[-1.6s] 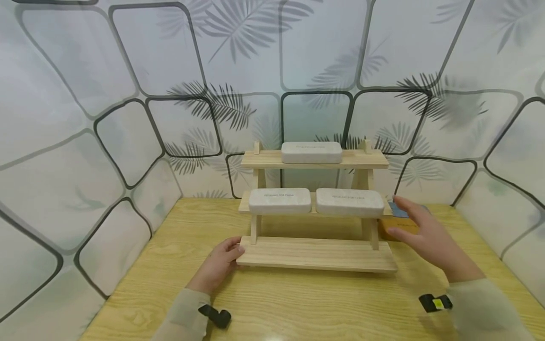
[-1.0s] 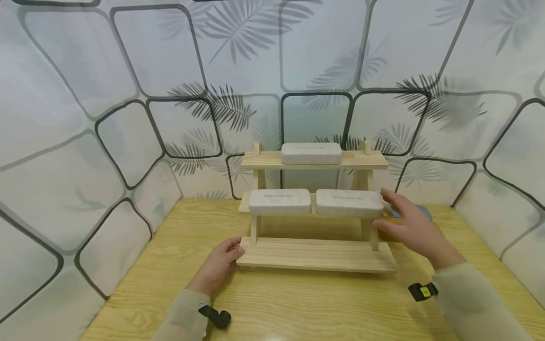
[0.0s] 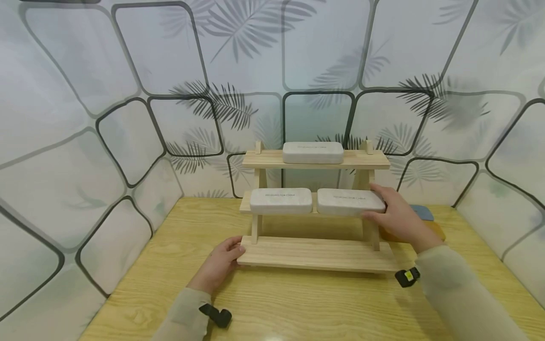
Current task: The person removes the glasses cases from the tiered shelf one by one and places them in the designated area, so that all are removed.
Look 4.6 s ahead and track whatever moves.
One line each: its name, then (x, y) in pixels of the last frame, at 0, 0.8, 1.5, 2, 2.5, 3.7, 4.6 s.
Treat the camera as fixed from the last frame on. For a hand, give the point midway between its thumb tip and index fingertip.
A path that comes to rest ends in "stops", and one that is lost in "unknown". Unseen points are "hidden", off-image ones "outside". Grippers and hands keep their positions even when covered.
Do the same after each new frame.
white glasses case: (352, 202) (352, 202) (351, 202) (353, 202) (355, 204) (364, 206) (380, 210)
right hand: (364, 198) (360, 199) (357, 200) (359, 202) (363, 203) (372, 206) (389, 211)

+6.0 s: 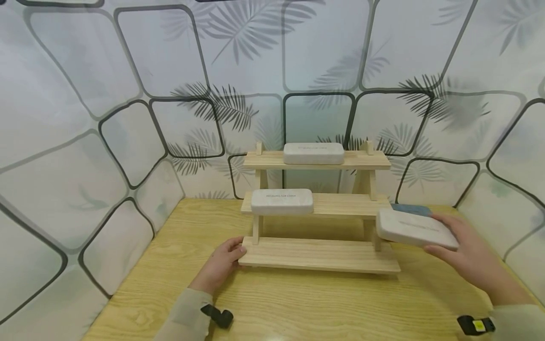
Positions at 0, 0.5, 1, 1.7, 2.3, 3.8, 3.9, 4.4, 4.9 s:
white glasses case: (416, 229) (425, 235) (430, 240) (432, 246) (427, 248) stops
right hand: (426, 227) (433, 232) (438, 237) (440, 244) (436, 246) (433, 249) (433, 249) (435, 247) (436, 242)

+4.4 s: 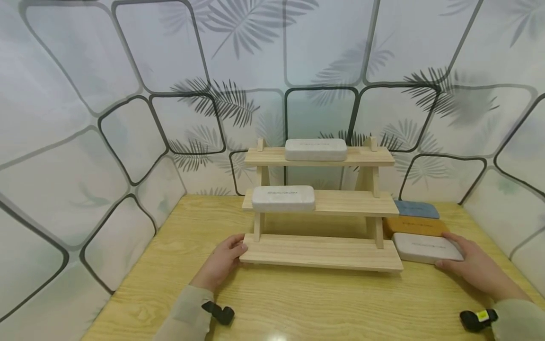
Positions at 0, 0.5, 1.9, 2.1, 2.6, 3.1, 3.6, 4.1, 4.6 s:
right hand: (439, 245) (440, 240) (418, 222) (411, 221) (396, 220) (384, 221) (369, 220) (358, 218) (345, 211)

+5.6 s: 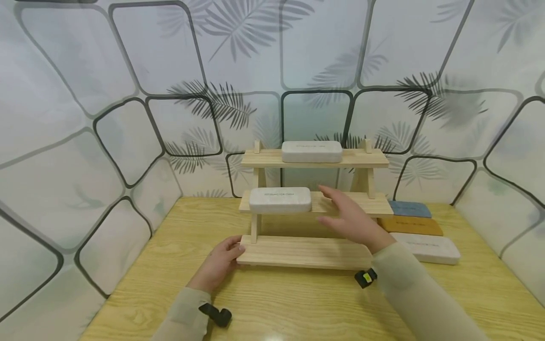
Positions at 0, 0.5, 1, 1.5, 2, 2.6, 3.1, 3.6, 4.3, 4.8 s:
white glasses case: (280, 199) (280, 199) (280, 199) (280, 199) (280, 199) (281, 199) (282, 199) (288, 198) (301, 199) (311, 203)
right hand: (316, 201) (308, 195) (302, 193) (295, 193) (291, 195) (289, 198) (291, 198) (297, 197) (310, 199) (320, 202)

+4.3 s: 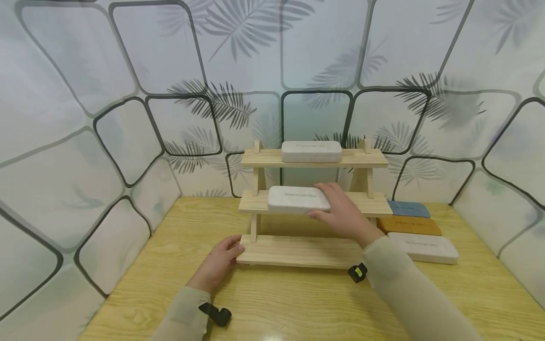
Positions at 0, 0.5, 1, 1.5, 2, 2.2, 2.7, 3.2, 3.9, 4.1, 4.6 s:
white glasses case: (301, 199) (311, 203) (323, 206) (337, 210) (358, 217) (367, 221) (387, 233) (404, 241) (430, 255) (439, 258) (441, 265)
right hand: (310, 199) (320, 202) (331, 205) (346, 209) (368, 217) (377, 220) (396, 232) (413, 238) (441, 254) (449, 256) (452, 263)

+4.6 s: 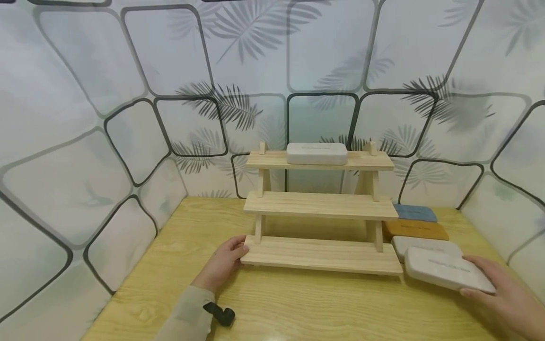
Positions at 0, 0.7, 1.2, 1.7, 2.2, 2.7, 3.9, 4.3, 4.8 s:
white glasses case: (448, 270) (442, 276) stops
right hand: (460, 267) (453, 271) (451, 273) (450, 272) (450, 271) (453, 267) (435, 234) (415, 218) (391, 204)

